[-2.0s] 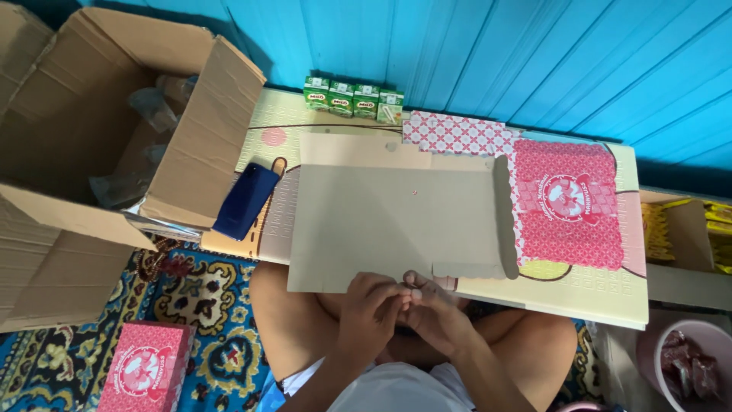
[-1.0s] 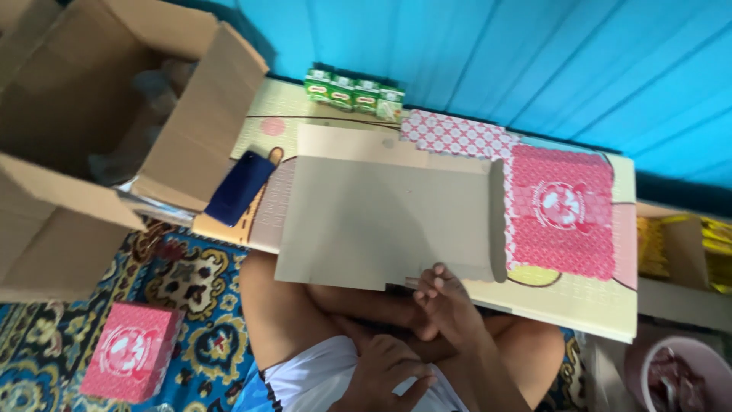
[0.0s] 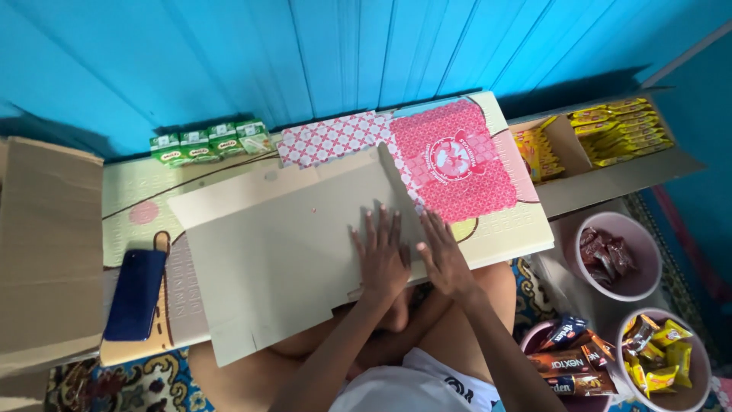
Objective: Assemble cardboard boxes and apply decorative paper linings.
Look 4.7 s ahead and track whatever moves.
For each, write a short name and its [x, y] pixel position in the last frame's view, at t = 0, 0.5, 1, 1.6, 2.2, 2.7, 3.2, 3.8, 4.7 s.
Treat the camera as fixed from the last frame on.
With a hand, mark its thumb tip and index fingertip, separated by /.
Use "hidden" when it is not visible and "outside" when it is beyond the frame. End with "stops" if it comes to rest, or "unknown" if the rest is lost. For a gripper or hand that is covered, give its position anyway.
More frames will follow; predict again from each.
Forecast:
flat cardboard box blank with pink printed underside: [300, 246] [298, 247] [298, 248] [296, 249] [298, 245] [298, 247] [298, 249] [325, 270] [324, 268]
left hand: [405, 246]/[396, 213] [406, 250]/[399, 215] [406, 251]/[399, 216] [408, 249]/[398, 215] [411, 249]/[398, 214] [412, 249]/[400, 213] [410, 251]/[400, 216] [401, 284]/[402, 259] [383, 206]/[376, 182]
right hand: [417, 246]/[418, 214] [410, 255]/[418, 216] [401, 261]/[414, 220] [394, 268]/[402, 228] [409, 258]/[413, 224] [401, 267]/[405, 229] [404, 261]/[407, 231] [443, 231]/[439, 207] [393, 165]/[388, 154]

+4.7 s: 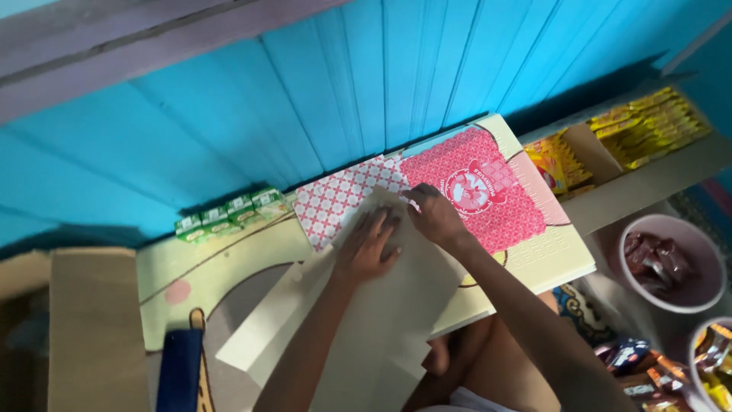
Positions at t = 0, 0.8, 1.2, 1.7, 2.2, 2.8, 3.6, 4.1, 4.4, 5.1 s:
flat cardboard box blank with pink printed underside: [355, 320] [354, 313] [357, 315] [351, 316] [345, 318] [345, 314] [338, 311] [339, 309] [338, 310] [349, 337]
left hand: [405, 251]/[395, 226] [400, 247]/[390, 231] [400, 248]/[395, 223] [402, 250]/[403, 231] [406, 251]/[410, 237] [426, 266]/[425, 247] [432, 271]/[442, 260] [439, 270]/[444, 263] [434, 274]/[441, 266] [385, 367]/[386, 338]
right hand: [409, 204]/[402, 194] [398, 213]/[397, 210] [408, 216]/[405, 209] [426, 225]/[422, 219] [432, 240]/[427, 234] [447, 242]/[443, 236] [455, 257]/[450, 251] [462, 248]/[458, 241] [456, 255]/[453, 249] [471, 295]/[453, 277]

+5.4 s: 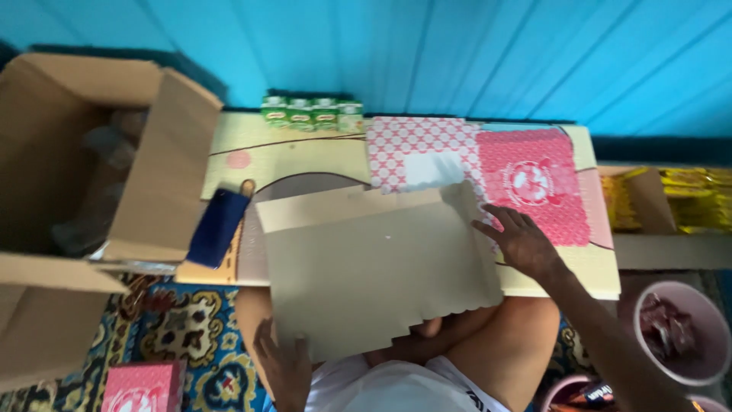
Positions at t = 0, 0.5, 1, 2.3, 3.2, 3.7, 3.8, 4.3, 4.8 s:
flat cardboard box blank with pink printed underside: [377, 265] [409, 270] [507, 286] [451, 209] stops
left hand: [301, 338]/[275, 319] [315, 306]/[308, 288] [462, 193]/[457, 163] [364, 241]/[349, 230] [350, 226]/[364, 239] [355, 225]/[370, 240] [356, 224]/[369, 241] [362, 229]/[380, 258] [354, 231]/[374, 258]
right hand: [500, 241]/[476, 223] [549, 278]/[525, 273] [558, 398]/[549, 394] [379, 268]/[384, 266] [361, 223]/[367, 234] [363, 216]/[368, 231] [363, 215]/[366, 228] [368, 208]/[370, 210] [361, 222]/[365, 220]

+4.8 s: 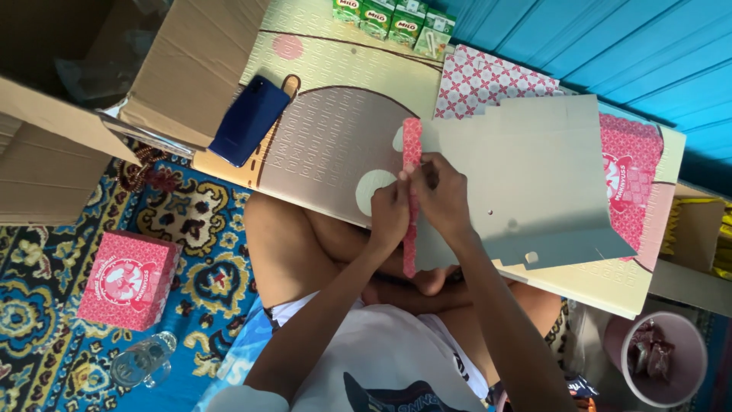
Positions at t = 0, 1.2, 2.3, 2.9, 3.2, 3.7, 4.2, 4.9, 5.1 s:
flat cardboard box blank with pink printed underside: [517, 183] [513, 175] [521, 166] [525, 160] [522, 176] [507, 184] stops
left hand: [397, 172]/[410, 207] [397, 179]/[408, 212] [405, 178]/[413, 216] [409, 185]/[413, 218] [408, 189]/[403, 183] [389, 182]/[380, 150] [412, 175]/[406, 148] [384, 179]/[381, 142] [399, 176]/[392, 141]
right hand: [412, 165]/[415, 163] [418, 169]/[419, 165] [419, 164]/[424, 155] [420, 171]/[431, 150] [415, 200]/[421, 175] [401, 167]/[401, 137] [401, 173]/[404, 135] [404, 162]/[406, 134] [402, 167]/[405, 132]

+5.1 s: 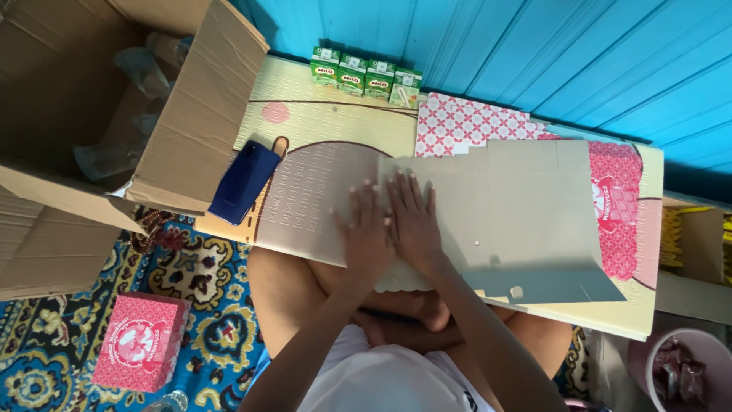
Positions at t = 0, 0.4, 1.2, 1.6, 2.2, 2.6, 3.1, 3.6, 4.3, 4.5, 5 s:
left hand: [386, 221]/[375, 189] [382, 235]/[373, 206] [380, 270]/[378, 262] [385, 226]/[368, 194] [402, 227]/[385, 186] [402, 234]/[397, 191] [416, 243]/[401, 193] [407, 217]/[391, 178] [422, 232]/[396, 196] [422, 239]/[396, 197] [424, 251]/[392, 205]
right hand: [386, 213]/[387, 181] [387, 213]/[387, 181] [386, 212]/[387, 183] [386, 215]/[386, 184] [383, 220]/[386, 184] [384, 223]/[387, 184] [388, 215]/[389, 181] [392, 201]/[395, 181] stops

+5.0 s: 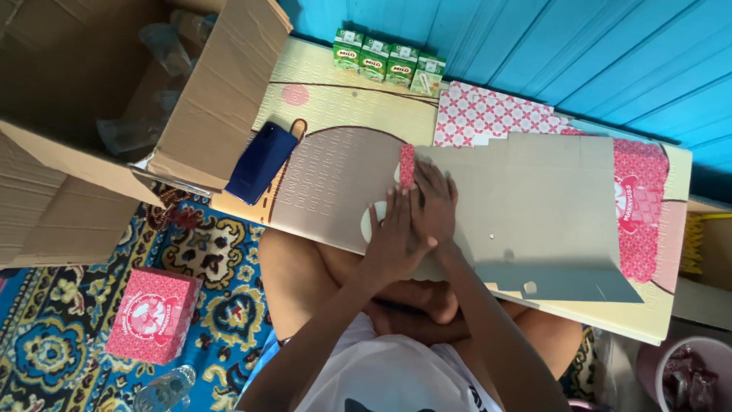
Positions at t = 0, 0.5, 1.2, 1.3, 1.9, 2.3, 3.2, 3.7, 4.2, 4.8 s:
flat cardboard box blank with pink printed underside: [511, 215] [512, 212] [512, 213] [512, 214] [512, 213] [512, 214] [528, 222] [499, 259] [459, 253] [414, 201]
left hand: [440, 237]/[409, 191] [433, 245]/[405, 201] [431, 277]/[400, 221] [431, 279]/[400, 223] [410, 277]/[402, 235] [427, 290]/[401, 244] [403, 279]/[412, 279] [479, 268]/[490, 255] [432, 284]/[440, 255] [456, 255]/[462, 233]
right hand: [409, 184]/[409, 169] [412, 185]/[411, 169] [412, 185]/[411, 171] [411, 185]/[411, 171] [411, 184]/[412, 170] [413, 185]/[411, 168] [399, 275]/[400, 244] [449, 377]/[437, 360] [571, 317]/[574, 309] [550, 269]/[546, 254]

